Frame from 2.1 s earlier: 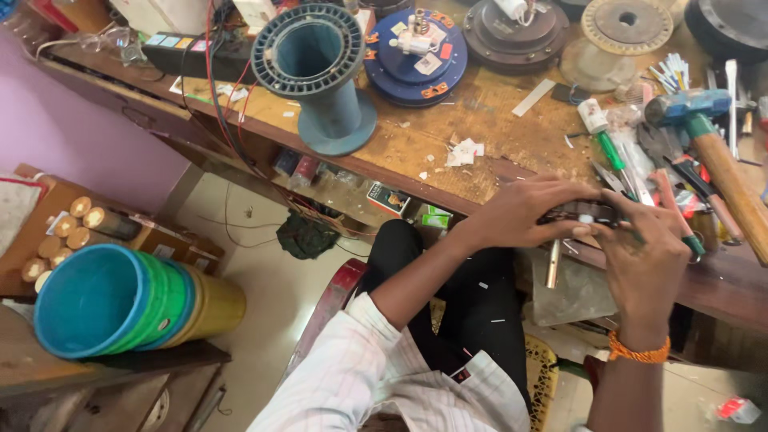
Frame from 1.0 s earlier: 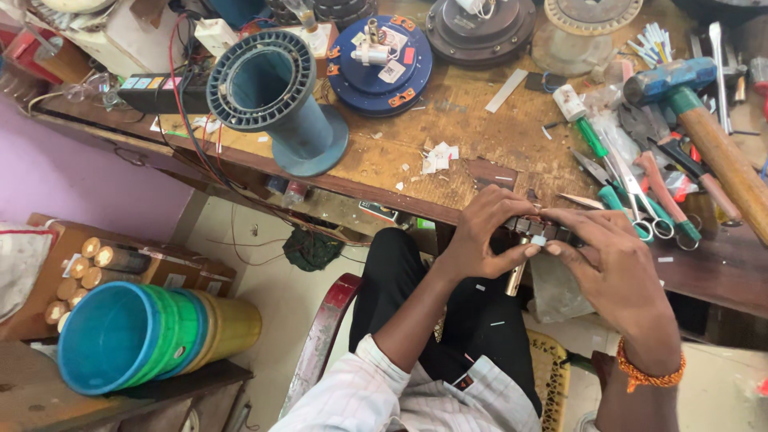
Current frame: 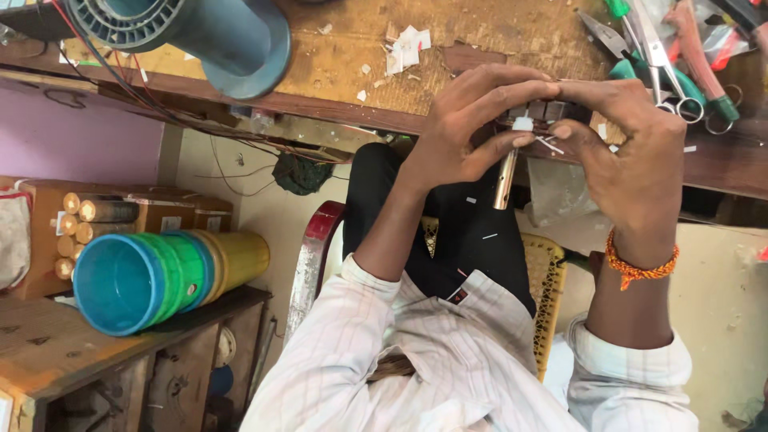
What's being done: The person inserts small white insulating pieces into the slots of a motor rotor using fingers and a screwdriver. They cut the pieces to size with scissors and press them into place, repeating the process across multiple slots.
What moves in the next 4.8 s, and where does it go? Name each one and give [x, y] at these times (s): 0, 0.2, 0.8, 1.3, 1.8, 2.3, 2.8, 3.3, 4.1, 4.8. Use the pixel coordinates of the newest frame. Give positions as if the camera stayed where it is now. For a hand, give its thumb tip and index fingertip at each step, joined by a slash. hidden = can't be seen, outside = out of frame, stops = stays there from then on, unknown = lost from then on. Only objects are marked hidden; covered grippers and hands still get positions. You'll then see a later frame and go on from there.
motor rotor with metal shaft: [526, 118] [523, 117] [513, 126] [521, 124] [536, 118] [570, 121] [567, 59] [510, 74] [529, 91] [531, 90]
small white insulating piece: [522, 124] [520, 123] [504, 139] [517, 135] [552, 130] [566, 100] [582, 67] [513, 78] [538, 93] [546, 101]
left hand: [533, 142]/[545, 85] [533, 139]/[541, 85] [523, 148]/[520, 106] [536, 144]/[536, 92] [542, 133]/[552, 89] [576, 145]/[584, 104] [552, 79]/[568, 21] [512, 90]/[509, 48] [534, 106]/[524, 60] [544, 107]/[529, 68]
right hand: [546, 128]/[564, 86] [539, 124]/[558, 84] [524, 137]/[535, 104] [537, 134]/[547, 88] [557, 134]/[577, 82] [607, 137]/[589, 82] [593, 84]/[599, 26] [522, 90]/[532, 39] [548, 95]/[567, 45] [544, 94]/[566, 56]

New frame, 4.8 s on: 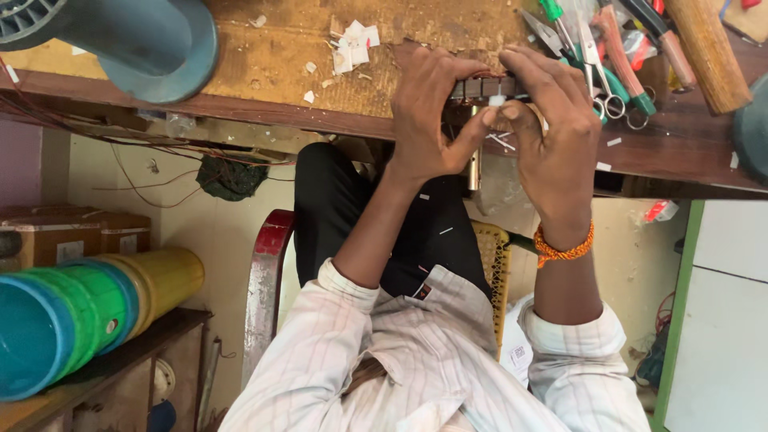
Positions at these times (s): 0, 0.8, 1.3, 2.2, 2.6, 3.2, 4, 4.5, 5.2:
motor rotor with metal shaft: [482, 91] [471, 107] [481, 113] [497, 43] [467, 29] stops
small white insulating piece: [496, 101] [483, 116] hidden hidden hidden hidden hidden hidden hidden
white insulating paper rectangle: hidden hidden hidden hidden hidden [328, 48] [280, 17] [283, 25] [275, 40]
left hand: [493, 106]/[478, 69] [483, 119]/[470, 84] [490, 133]/[469, 98] [473, 60]/[488, 18] [445, 50]/outside [322, 27]/[320, 12] outside [296, 6]/outside [299, 9]/outside
right hand: [494, 95]/[511, 58] [490, 116]/[507, 71] [498, 133]/[519, 94] [611, 99]/[604, 90] [596, 89]/[594, 87] [586, 100]/[579, 98] [587, 102]/[579, 100] [593, 107]/[583, 98] [599, 107]/[585, 96]

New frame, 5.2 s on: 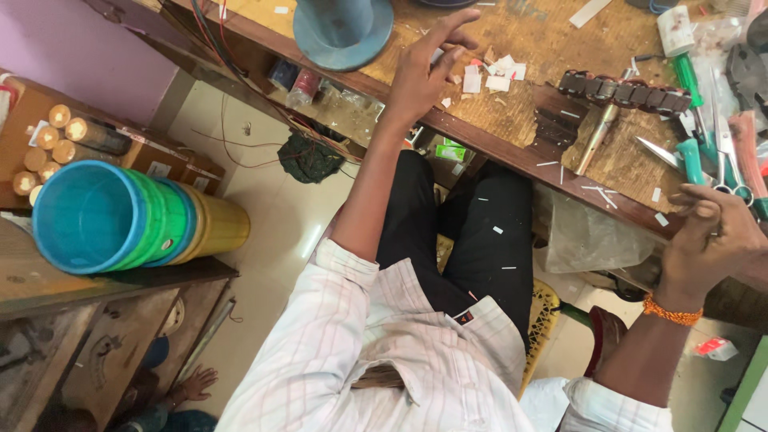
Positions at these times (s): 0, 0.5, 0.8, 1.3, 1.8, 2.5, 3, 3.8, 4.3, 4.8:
steel scissors: [724, 144] [724, 144] [724, 144] [724, 144] [724, 144] [724, 144] [715, 158] outside [588, 201] [550, 211]
white insulating paper rectangle: [438, 55] [431, 77] [476, 129] [545, 209] [548, 218] [554, 231] [533, 206] [551, 199] [576, 186] [548, 166]
left hand: [468, 38]/outside [428, 36]/outside [508, 166]/[507, 112] [563, 215]/[560, 155] [582, 213]/[594, 186] [555, 238]/[547, 228] [545, 216]/[552, 206] [549, 197]/[561, 177] [560, 177]/[571, 165] [539, 161]/[543, 149]
right hand: [707, 208]/[689, 197] [705, 190]/[691, 185] [578, 213]/[570, 202] [558, 211]/[559, 203] [572, 225]/[579, 209] [686, 217]/[699, 222] [719, 197]/[746, 195] [692, 229]/[717, 211] [546, 268]/[541, 223] [529, 286]/[526, 246]

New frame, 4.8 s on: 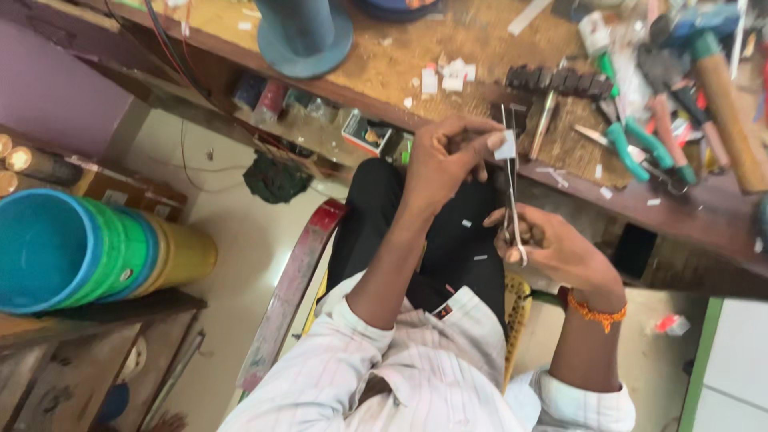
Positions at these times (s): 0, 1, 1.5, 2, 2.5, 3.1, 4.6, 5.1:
steel scissors: [511, 186] [521, 195] [514, 188] [514, 187] [620, 176] [636, 188] [622, 167] [525, 188]
white insulating paper rectangle: [505, 145] [508, 163] [504, 159] [500, 158] [519, 166] [559, 206] [518, 149] [508, 157]
left hand: [497, 140]/[499, 131] [500, 154]/[502, 151] [496, 151]/[499, 148] [490, 148]/[495, 149] [520, 170]/[530, 135] [555, 210]/[560, 195] [510, 154]/[512, 120] [503, 148]/[506, 143]
right hand: [501, 260]/[493, 227] [511, 276]/[492, 236] [516, 273]/[499, 237] [518, 271]/[508, 244] [568, 221]/[566, 185] [559, 217]/[575, 205] [557, 236]/[560, 204] [522, 269]/[504, 228]

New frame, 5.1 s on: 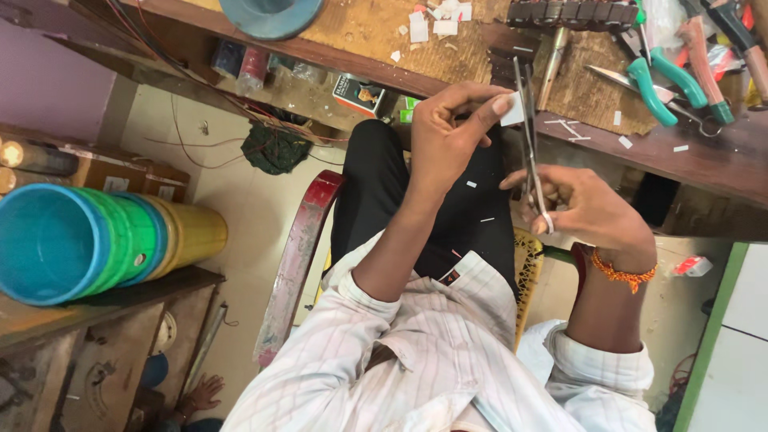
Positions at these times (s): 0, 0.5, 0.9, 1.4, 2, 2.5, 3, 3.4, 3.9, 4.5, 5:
steel scissors: [529, 146] [528, 149] [527, 145] [539, 142] [556, 132] [529, 148] [527, 148] [640, 92] [729, 56] [672, 45] [672, 45]
white insulating paper rectangle: [511, 109] [511, 108] [508, 104] [514, 100] [512, 77] [513, 90] [508, 93] [515, 73] [535, 108] [544, 109] [554, 114]
left hand: [505, 99]/[508, 93] [505, 98]/[507, 95] [502, 92]/[502, 92] [509, 87]/[511, 90] [508, 82]/[500, 46] [498, 88]/[501, 82] [493, 89]/[499, 82] [504, 86]/[513, 51] [522, 108]/[528, 96] [534, 109]/[535, 101] [545, 111]/[548, 110]
right hand: [530, 232]/[510, 187] [526, 238]/[508, 194] [530, 235]/[515, 197] [543, 226]/[535, 207] [541, 232]/[532, 192] [529, 241]/[516, 205] [531, 230]/[527, 207] [600, 185]/[596, 162] [705, 110]/[749, 86] [546, 117]/[553, 93] [567, 114]/[571, 100]

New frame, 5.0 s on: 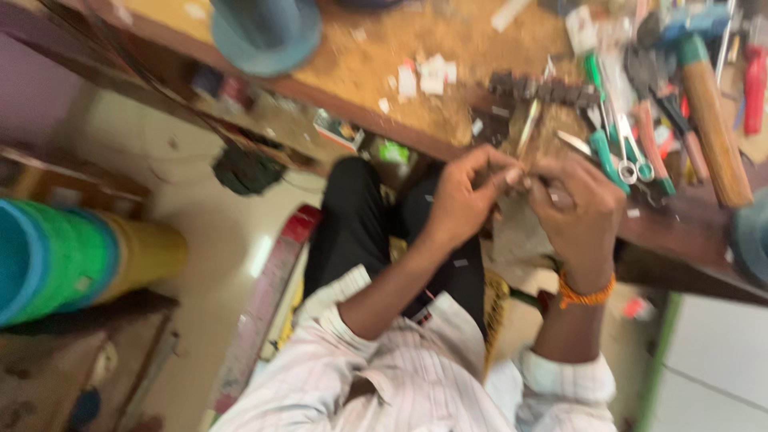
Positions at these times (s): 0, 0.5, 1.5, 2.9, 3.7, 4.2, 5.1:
white insulating paper rectangle: [523, 175] [525, 177] [515, 149] [532, 187] [529, 187] [515, 190] hidden
left hand: [515, 172]/[518, 170] [515, 173]/[518, 168] [508, 156]/[509, 140] [521, 191]/[523, 188] [516, 186]/[523, 176] [504, 189]/[509, 177] [515, 220]/[509, 213]
right hand: [535, 177]/[539, 166] [537, 179]/[548, 162] [527, 149]/[529, 149] [532, 207]/[544, 197] [539, 189]/[545, 176] [517, 196]/[524, 178] [518, 214]/[514, 213]

